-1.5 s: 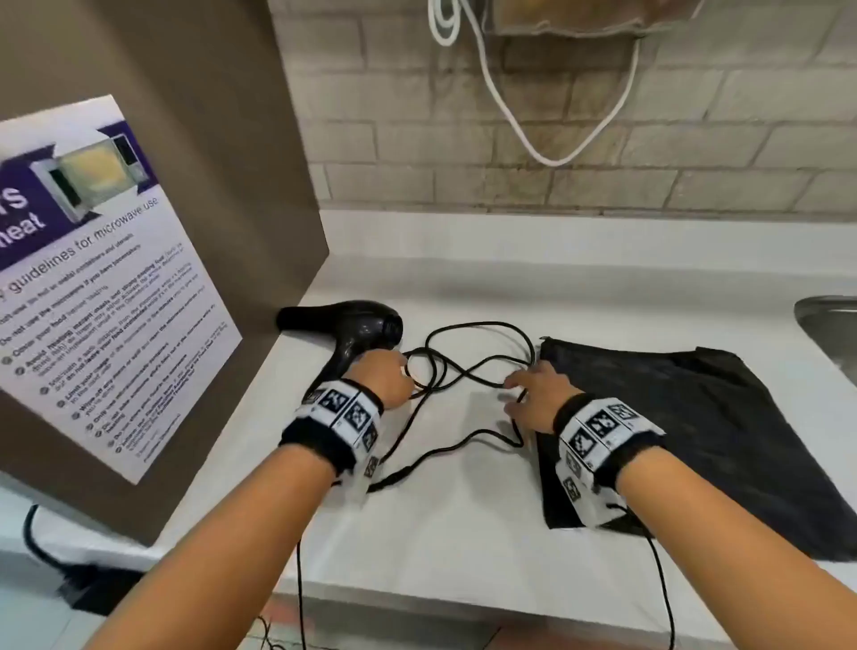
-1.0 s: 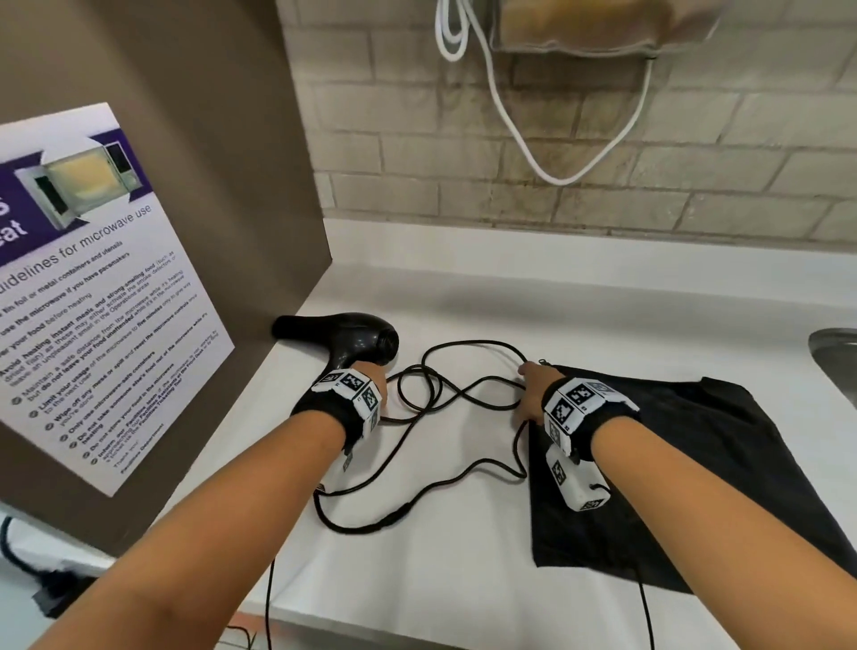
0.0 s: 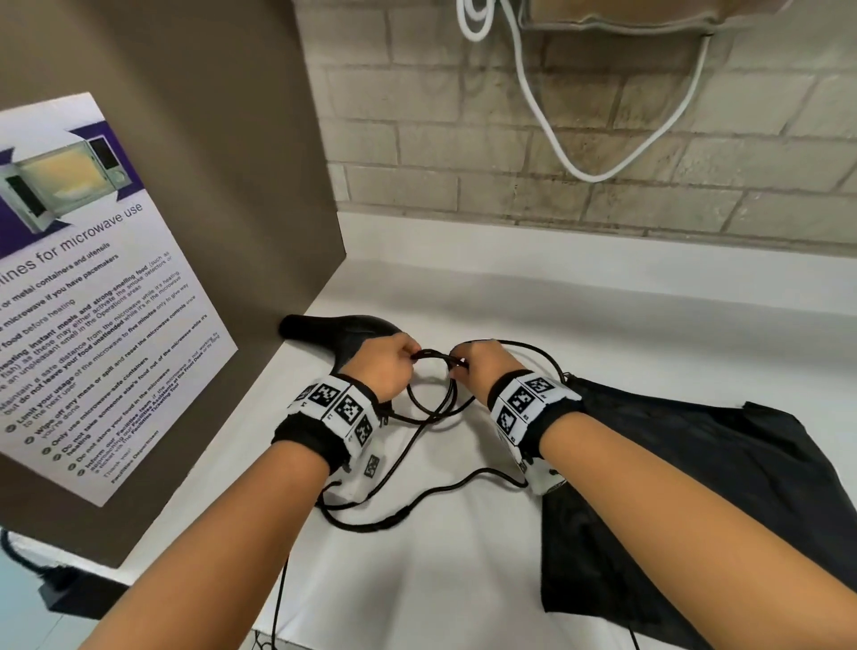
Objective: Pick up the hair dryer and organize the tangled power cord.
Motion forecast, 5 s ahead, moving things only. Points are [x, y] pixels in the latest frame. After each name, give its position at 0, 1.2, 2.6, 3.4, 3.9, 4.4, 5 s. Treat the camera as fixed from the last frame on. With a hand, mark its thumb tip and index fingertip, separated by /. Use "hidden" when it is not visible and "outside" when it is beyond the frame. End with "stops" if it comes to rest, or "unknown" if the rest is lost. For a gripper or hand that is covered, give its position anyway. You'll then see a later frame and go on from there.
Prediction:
black hair dryer: [341, 334] [341, 334] [341, 334] [341, 334] [341, 334] [341, 334] [299, 368]
black power cord: [434, 389] [463, 403] [451, 383] [472, 375] [491, 376] [501, 373] [470, 380]
left hand: [407, 354]/[419, 352] [406, 383]/[428, 334] [420, 308]/[427, 292] [423, 313]/[420, 299] [445, 420]/[429, 383] [457, 410]/[439, 386] [359, 421]/[348, 409]
right hand: [452, 369]/[451, 370] [501, 313]/[510, 320] [451, 433]/[436, 426] [564, 335]/[557, 320] [612, 402]/[608, 392] [582, 376]/[583, 372] [343, 430]/[360, 424]

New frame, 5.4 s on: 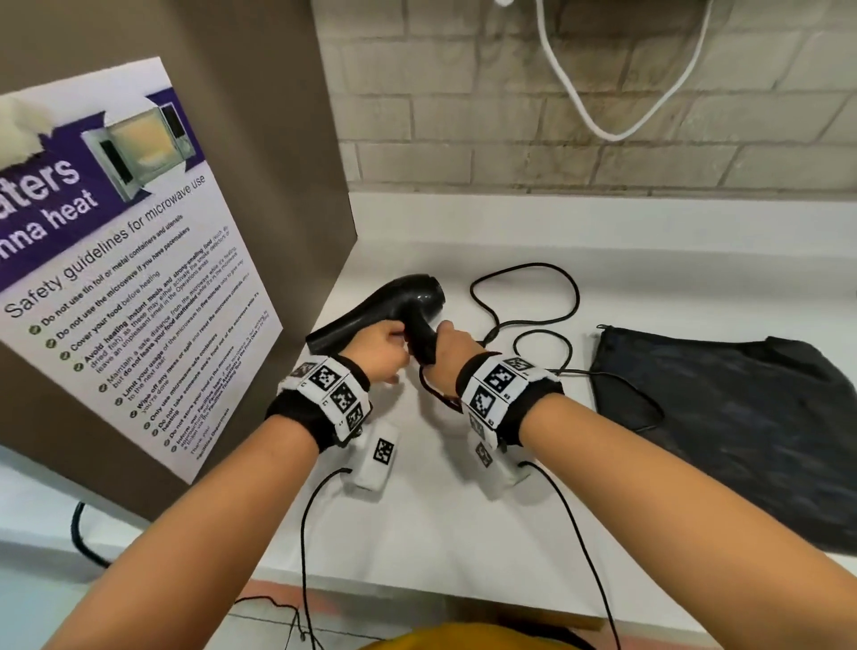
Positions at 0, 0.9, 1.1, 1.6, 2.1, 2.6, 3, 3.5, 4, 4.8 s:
black hair dryer: [395, 307] [427, 320] [422, 330] [440, 321] [413, 346] [405, 345] [399, 345] [400, 345] [397, 353] [401, 352]
black power cord: [536, 328] [492, 347] [495, 343] [505, 336] [510, 311] [527, 289] [546, 270] [525, 299] [501, 283] [477, 260]
left hand: [408, 356]/[406, 327] [435, 300]/[430, 267] [424, 300]/[421, 268] [462, 239]/[453, 178] [431, 163]/[453, 191] [409, 155]/[440, 168] [396, 152]/[428, 160] [409, 161]/[436, 172] [361, 153]/[386, 150] [342, 128]/[395, 98]
right hand: [428, 362]/[437, 342] [513, 240]/[515, 243] [505, 238]/[512, 247] [499, 203]/[490, 207] [514, 327]/[502, 308] [571, 258]/[564, 263] [644, 294]/[654, 271] [526, 250]/[516, 225] [500, 305]/[489, 311] [459, 266]/[463, 252]

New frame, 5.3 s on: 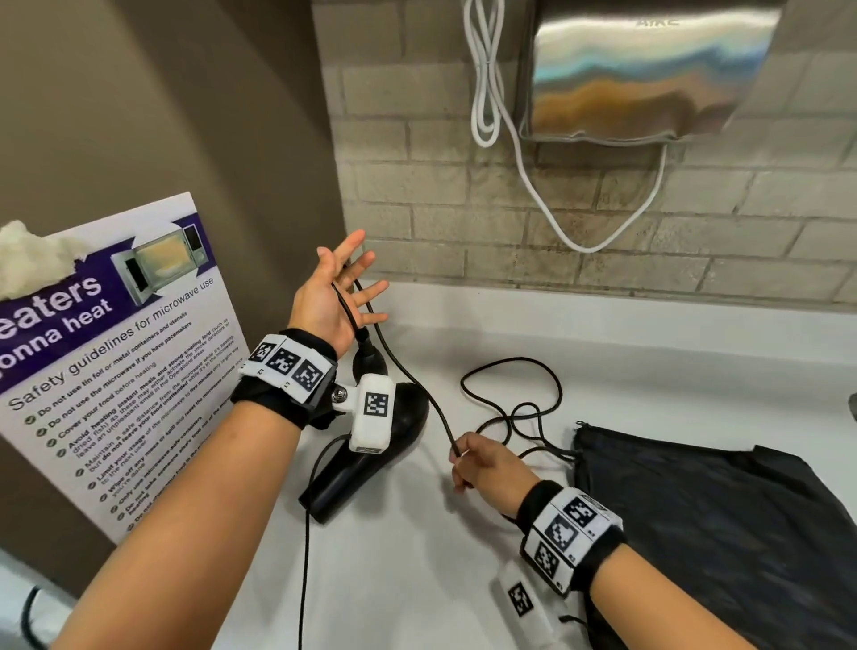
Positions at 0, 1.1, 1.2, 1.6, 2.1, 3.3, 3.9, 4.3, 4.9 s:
black hair dryer: [362, 458] [362, 467] [359, 467] [361, 464] [360, 461] [378, 466] [367, 471] [391, 470] [387, 468]
black power cord: [482, 409] [474, 409] [474, 408] [468, 368] [443, 335] [437, 331] [405, 323] [439, 322] [427, 320]
left hand: [321, 242]/[366, 232] [409, 257]/[453, 315] [412, 258]/[446, 315] [407, 269]/[431, 295] [398, 265]/[408, 279] [356, 265]/[380, 246] [362, 267]/[391, 252] [418, 274]/[442, 261] [397, 255]/[418, 288]
right hand: [460, 463]/[448, 465] [447, 238]/[449, 248] [447, 247]/[449, 257] [465, 241]/[461, 267] [457, 287]/[443, 306] [477, 425]/[448, 352] [428, 445]/[387, 393] [431, 333]/[415, 324] [449, 273]/[443, 297]

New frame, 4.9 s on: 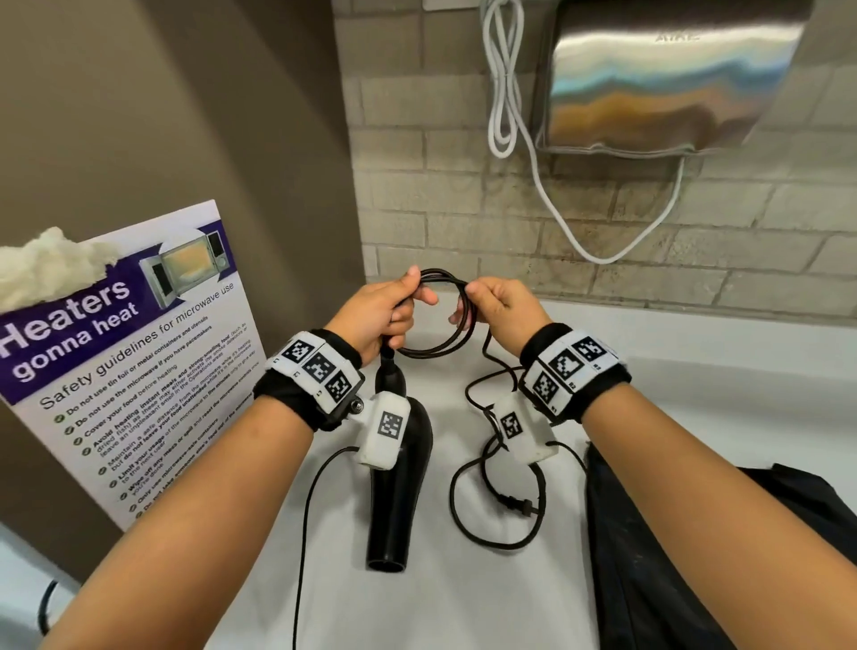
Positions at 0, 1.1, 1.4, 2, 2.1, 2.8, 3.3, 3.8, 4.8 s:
black hair dryer: [399, 476] [405, 481] [406, 481] [409, 483] [409, 484] [417, 486] [415, 488] stops
black power cord: [442, 328] [442, 323] [443, 315] [439, 318] [437, 319] [434, 307] [442, 311] [430, 323] [413, 322]
left hand: [413, 264]/[433, 297] [414, 263]/[430, 293] [407, 260]/[434, 280] [411, 255]/[423, 289] [403, 254]/[415, 289] [403, 255]/[413, 271] [420, 261]/[435, 286] [395, 263]/[399, 292] [372, 261]/[391, 251]
right hand: [464, 282]/[458, 306] [461, 267]/[456, 279] [461, 267]/[452, 264] [452, 271]/[447, 279] [444, 276]/[447, 285] [452, 295]/[443, 308] [461, 275]/[456, 287] [458, 332]/[454, 335] [459, 409]/[455, 416]

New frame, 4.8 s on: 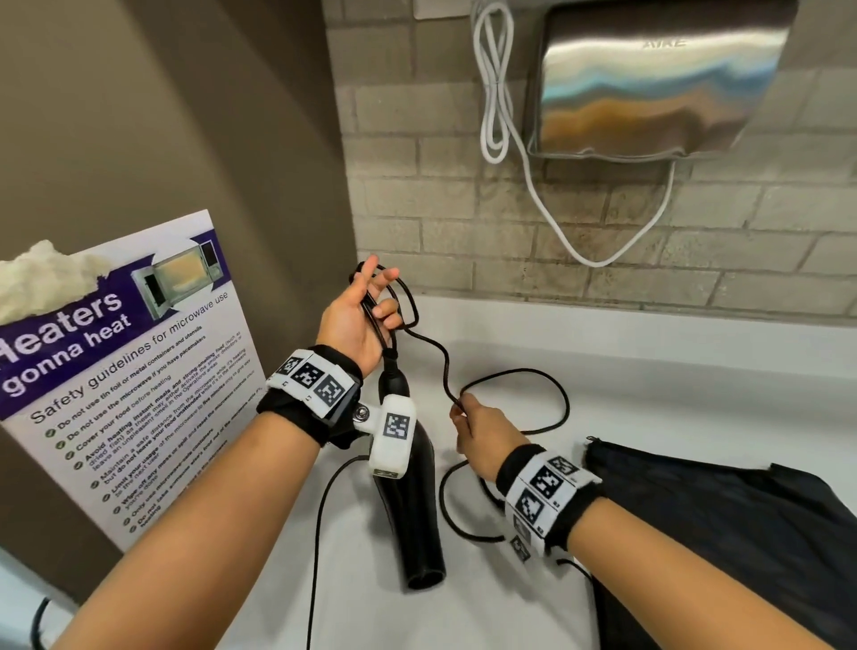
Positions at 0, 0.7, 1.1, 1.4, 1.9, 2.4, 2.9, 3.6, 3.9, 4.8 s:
black hair dryer: [408, 490] [422, 480] [419, 482] [421, 485] [421, 486] [433, 485] [433, 482] [435, 478] [438, 484] [430, 479]
black power cord: [408, 328] [432, 332] [458, 342] [451, 341] [456, 336] [454, 341] [452, 341] [450, 322] [445, 320] [443, 323]
left hand: [367, 268]/[385, 258] [440, 287]/[464, 298] [430, 265]/[465, 341] [421, 262]/[438, 313] [418, 261]/[445, 309] [417, 268]/[446, 308] [432, 276]/[442, 303] [420, 277]/[435, 298] [398, 269]/[440, 294] [418, 268]/[434, 298]
right hand: [456, 415]/[452, 421] [440, 330]/[451, 300] [456, 273]/[448, 272] [466, 278]/[464, 297] [457, 283]/[457, 296] [459, 267]/[466, 307] [450, 291]/[440, 280] [454, 292]/[448, 310] [474, 271]/[461, 301] [459, 278]/[452, 298]

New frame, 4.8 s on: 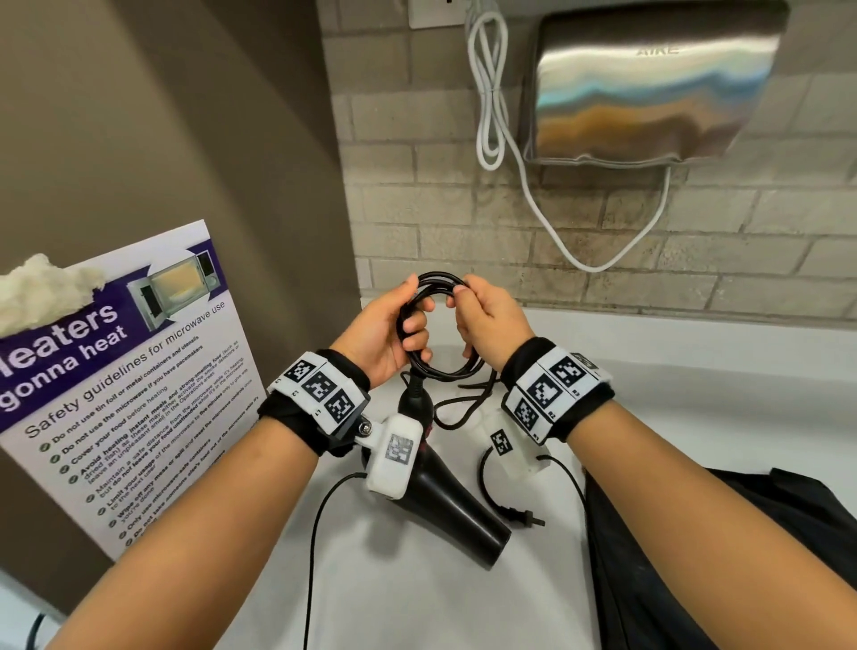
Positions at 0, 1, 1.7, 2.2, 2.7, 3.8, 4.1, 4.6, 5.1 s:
black hair dryer: [428, 489] [429, 475] [433, 466] [445, 475] [440, 477] stops
black power cord: [441, 331] [415, 323] [426, 323] [475, 354] [465, 330] [459, 347] [457, 335] [454, 334] [455, 350]
left hand: [415, 276]/[432, 307] [367, 275]/[393, 294] [440, 305]/[450, 283] [455, 297]/[481, 335] [457, 321]/[458, 329] [441, 318]/[444, 324] [424, 311]/[440, 318] [424, 318]/[440, 323] [439, 321]/[450, 333]
right hand: [456, 286]/[450, 306] [468, 407]/[462, 381] [489, 374]/[455, 357] [462, 279]/[453, 320] [486, 265]/[475, 309] [468, 302]/[471, 318] [470, 290]/[453, 329] [469, 310]/[456, 314] [451, 316]/[450, 273]

